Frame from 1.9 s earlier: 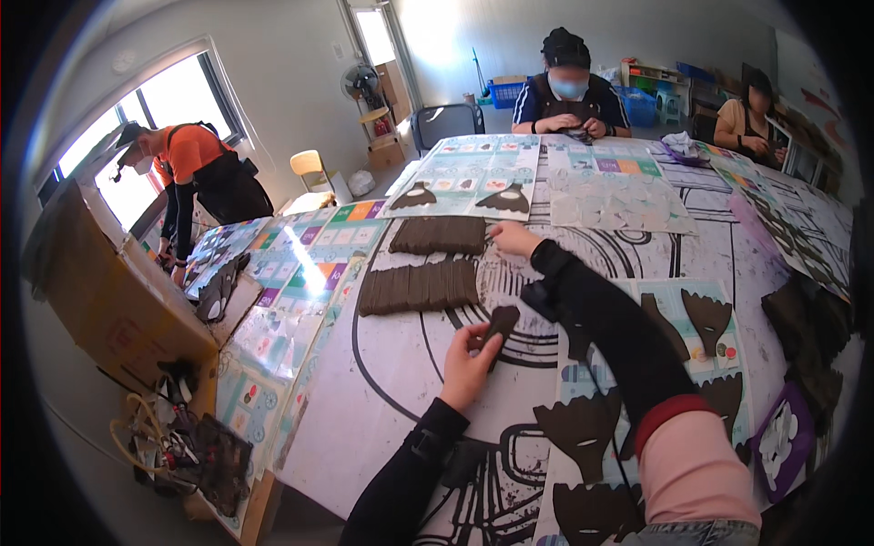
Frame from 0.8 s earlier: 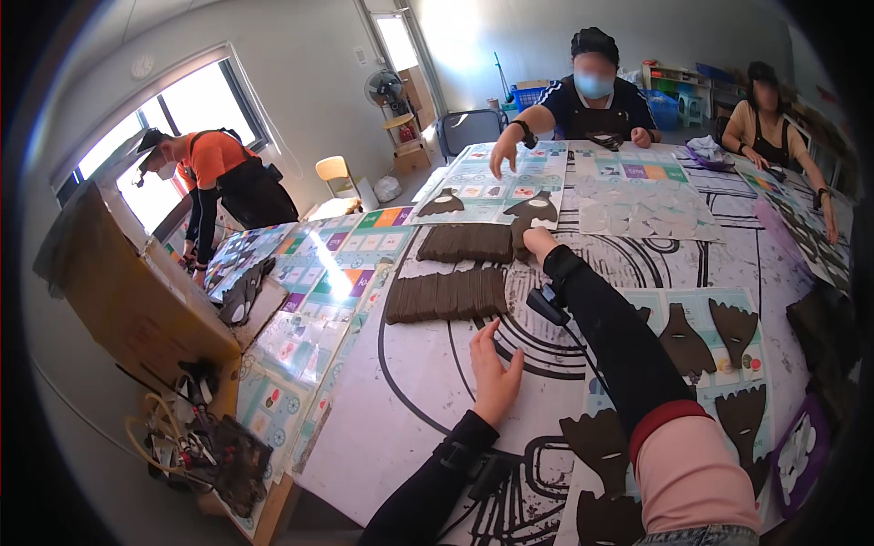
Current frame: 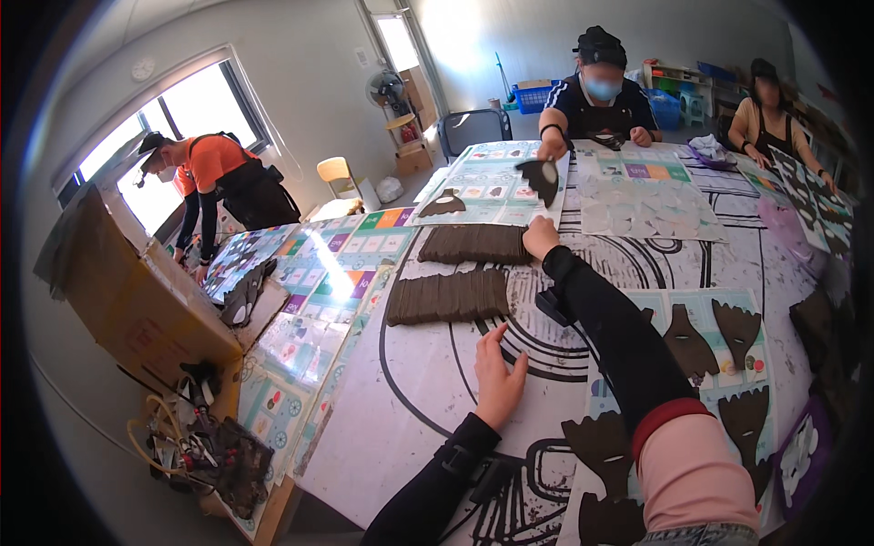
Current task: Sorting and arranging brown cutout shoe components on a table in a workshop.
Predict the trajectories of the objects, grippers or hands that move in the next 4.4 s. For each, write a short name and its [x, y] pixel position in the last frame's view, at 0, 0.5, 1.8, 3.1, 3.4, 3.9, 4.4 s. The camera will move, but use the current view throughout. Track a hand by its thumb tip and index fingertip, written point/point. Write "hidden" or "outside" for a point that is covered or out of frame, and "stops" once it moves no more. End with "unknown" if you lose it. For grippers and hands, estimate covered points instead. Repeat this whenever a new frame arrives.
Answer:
small bunch of brown cutouts: [520, 244] [511, 245] [497, 244] hidden hidden hidden hidden
small bunch of brown cutouts: hidden [501, 293] [496, 304] [513, 241] [502, 241] [502, 240] hidden
left hand: [525, 355]/[507, 326] [526, 356]/[511, 327] [526, 353]/[518, 340] [531, 356]/[523, 335] [523, 356]/[515, 335] [528, 356]/[520, 335] [507, 352]/[502, 330]
right hand: [530, 229]/[534, 230] [508, 252]/[512, 250] [471, 295]/[503, 290] [509, 246]/[531, 241] [498, 242]/[517, 239] [493, 251]/[514, 228] [728, 235]/[704, 254]

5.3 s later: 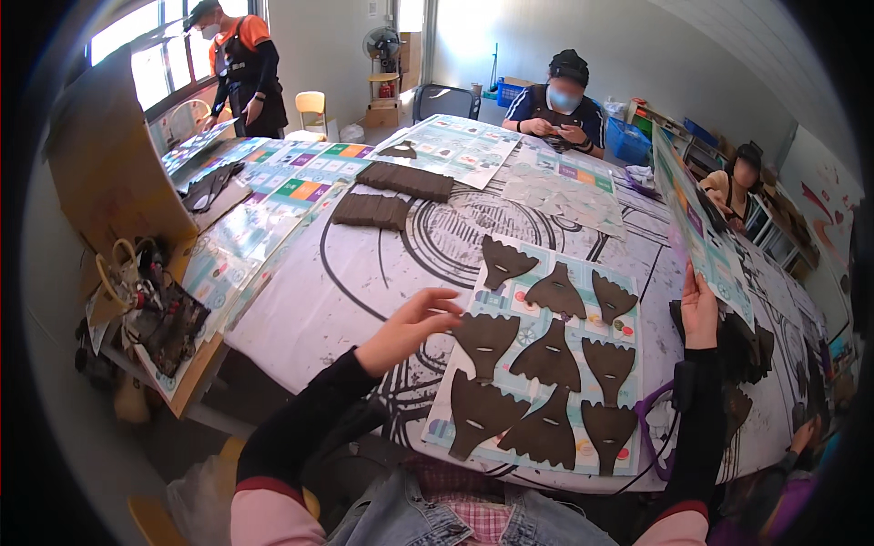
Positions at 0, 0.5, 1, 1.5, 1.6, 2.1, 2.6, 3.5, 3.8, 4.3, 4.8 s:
laminated train picture board: [699, 225] [492, 205] [317, 253] [268, 161] [251, 153] [249, 150] [248, 152] [238, 167] [247, 153] [481, 273] [552, 347]
loose stack of brown cutouts: [713, 212] [486, 146] [304, 184] [296, 125] [274, 121] [268, 126] [261, 128] [231, 149] hidden hidden hidden
left hand: [448, 318]/[457, 295] [387, 287]/[426, 265] [351, 320]/[357, 289] [280, 201]/[288, 192] [259, 188]/[266, 180] [260, 172]/[265, 165] [255, 171]/[261, 165] [239, 188]/[243, 180] [241, 186]/[243, 183] [376, 377]/[388, 353] [508, 447]/[524, 441]
right hand: [698, 271]/[695, 259] [571, 277]/[559, 261] [406, 295]/[393, 288] [420, 236]/[413, 228] [563, 280]/[551, 249] [732, 356]/[742, 332] [720, 359]/[727, 336] [711, 365]/[715, 340] [706, 372]/[708, 345] [647, 383]/[615, 371] [647, 421]/[650, 394]

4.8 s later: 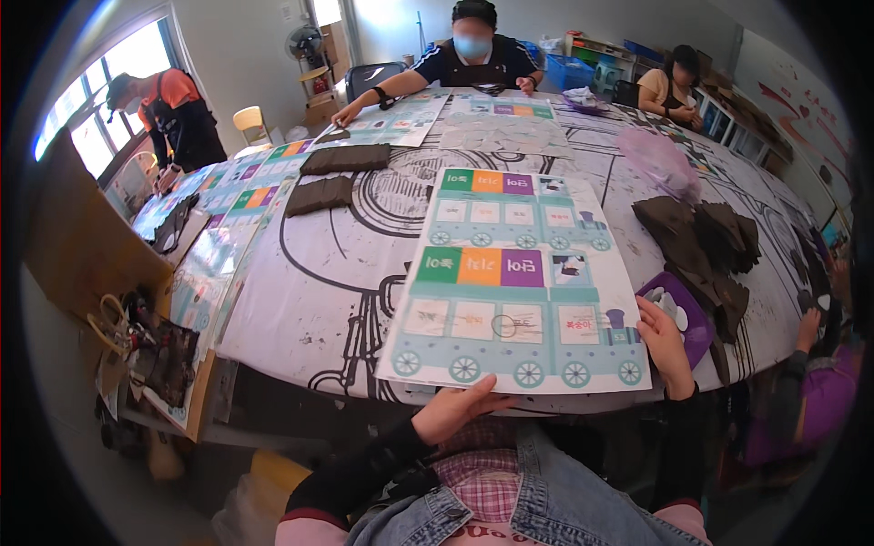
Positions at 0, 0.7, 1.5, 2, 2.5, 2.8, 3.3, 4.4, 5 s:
brown fan-shaped cutout: hidden hidden hidden hidden hidden hidden [501, 227] [466, 187] [464, 181]
left hand: [490, 378]/[509, 370] [422, 351]/[408, 310] [403, 337]/[394, 300] [393, 330]/[387, 293] [490, 313]/[500, 282] unknown
right hand: [636, 325]/[632, 298] [629, 326]/[639, 306] [600, 365]/[621, 335] [653, 345]/[657, 340] [694, 288]/[703, 262] [704, 283]/[701, 262] [544, 275]/[545, 248] [473, 178]/[494, 179] [441, 197]/[452, 204]

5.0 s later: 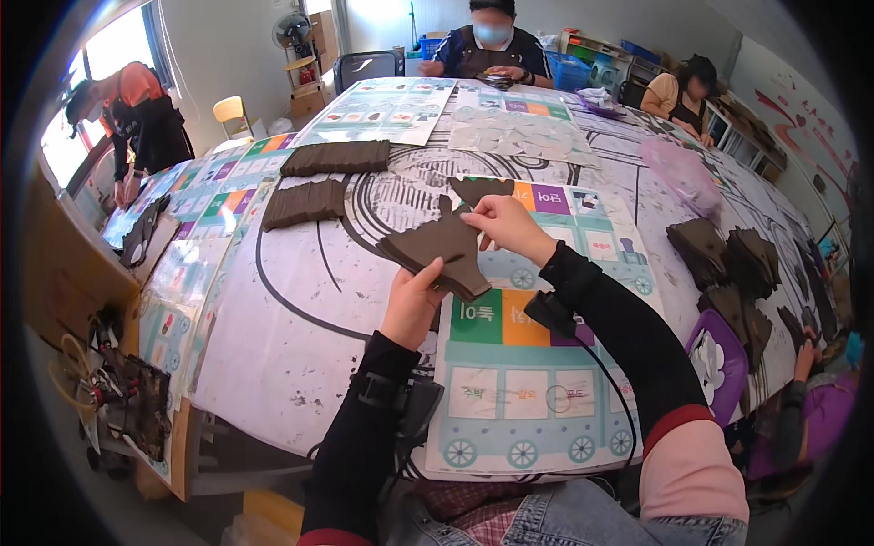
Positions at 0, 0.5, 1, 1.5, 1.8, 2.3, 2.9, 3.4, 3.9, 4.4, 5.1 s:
brown fan-shaped cutout: [440, 242] [590, 211] stops
brown fan-shaped cutout: hidden [397, 220] [471, 247] [502, 254] [610, 293] stops
brown fan-shaped cutout: hidden hidden hidden hidden [488, 259] [501, 278] stops
brown fan-shaped cutout: hidden hidden hidden hidden hidden [579, 339] [622, 397] [636, 399] stops
brown fan-shaped cutout: hidden hidden hidden hidden hidden [515, 350] [472, 396] [504, 327] [508, 349] [545, 345] [590, 408]
left hand: [437, 261]/[440, 243] [390, 242]/[388, 224] [419, 251]/[423, 240] [463, 269]/[466, 258] [466, 265]/[478, 254] [486, 348]/[495, 335] [437, 388]/[428, 383] [477, 344]/[464, 324] [473, 353]/[477, 343] [519, 351]/[513, 329] [573, 364]/[595, 330]
right hand: [461, 215]/[472, 222] [615, 184]/[621, 187] [500, 234]/[506, 250] [534, 241]/[538, 255] [630, 264]/[641, 265] [624, 321]/[619, 330] [656, 378]/[671, 349] [559, 401]/[561, 395] [778, 373]/[780, 371] [764, 375]/[767, 361] [622, 426]/[602, 409]

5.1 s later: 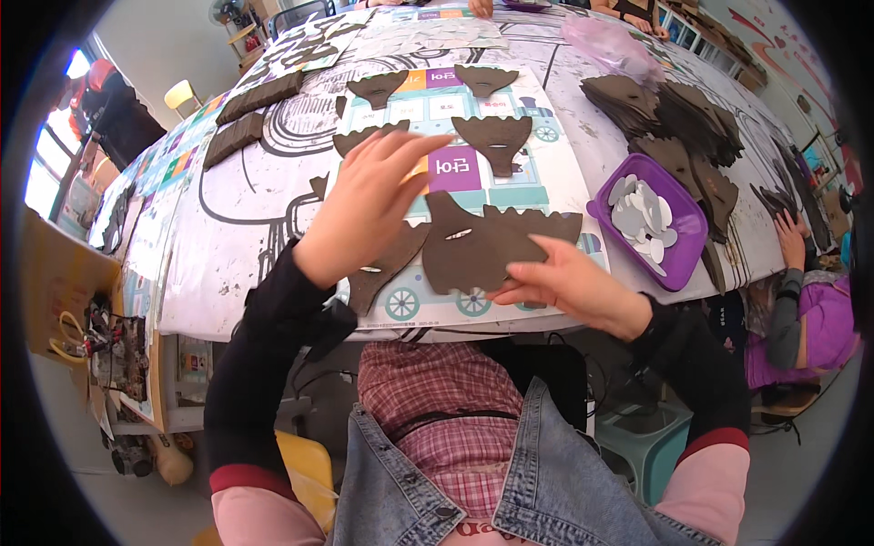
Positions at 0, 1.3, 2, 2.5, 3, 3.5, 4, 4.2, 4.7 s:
brown fan-shaped cutout: [471, 250] [459, 262] [464, 268] stops
brown cutout with orange marking: hidden [708, 179] [736, 135] [429, 166] [428, 160] [428, 161] [436, 158] stops
brown fan-shaped cutout: hidden hidden hidden [394, 222] [320, 153] [348, 129] [369, 134] [436, 131] [626, 143]
left hand: [416, 188]/[436, 151] [446, 324]/[443, 264] [458, 293]/[457, 228] [350, 177]/[391, 169] [277, 153]/[306, 139] [306, 137]/[330, 120] [336, 136]/[363, 125] [338, 133]/[380, 123] [288, 122]/[311, 111]
right hand: [511, 268]/[491, 254] [717, 205]/[725, 201] [751, 159]/[753, 153] [489, 126]/[455, 111] [478, 149]/[464, 132] [465, 178]/[446, 161] [384, 90]/[398, 71] [465, 120]/[476, 108] [718, 352]/[721, 352]

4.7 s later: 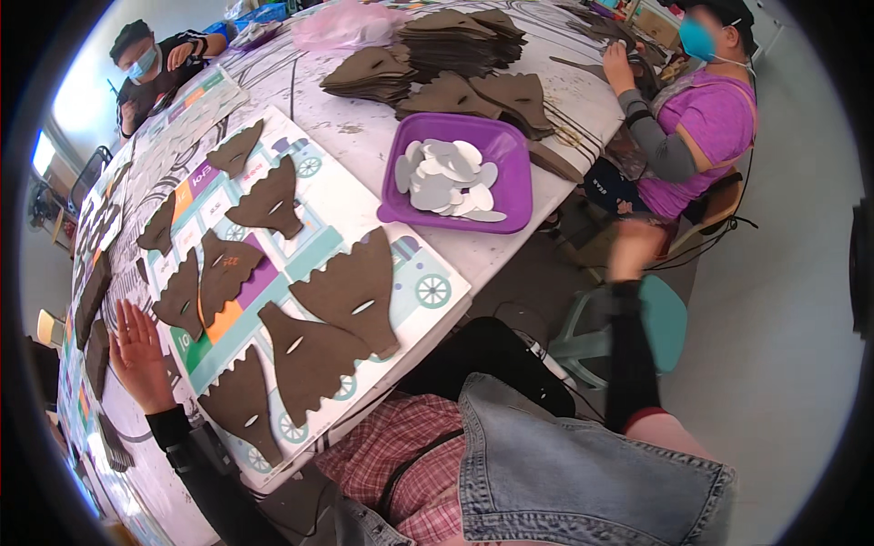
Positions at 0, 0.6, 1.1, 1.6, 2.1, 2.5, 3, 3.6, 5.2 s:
brown fan-shaped cutout: [349, 147] [582, 54] [194, 192] [203, 206] [194, 209] stops
thick stack of layered brown cutouts: [115, 444] [115, 444] [115, 444] [115, 444] [115, 444] [115, 444] [115, 444] [87, 438] [553, 63]
left hand: [113, 335]/[121, 306] [125, 347]/[132, 313] [133, 340]/[143, 312] [135, 340]/[144, 312] [130, 346]/[136, 320] [113, 481]/[110, 477] [117, 472]/[129, 479] [87, 442]/[92, 445] [118, 448]/[116, 430]
right hand: [609, 223]/[613, 221] [575, 68]/[587, 54] [193, 157]/[189, 133] [226, 215]/[211, 200] [169, 175]/[166, 167] [281, 165]/[267, 159] [351, 135]/[338, 142] [293, 183]/[278, 178] [624, 78]/[614, 74]

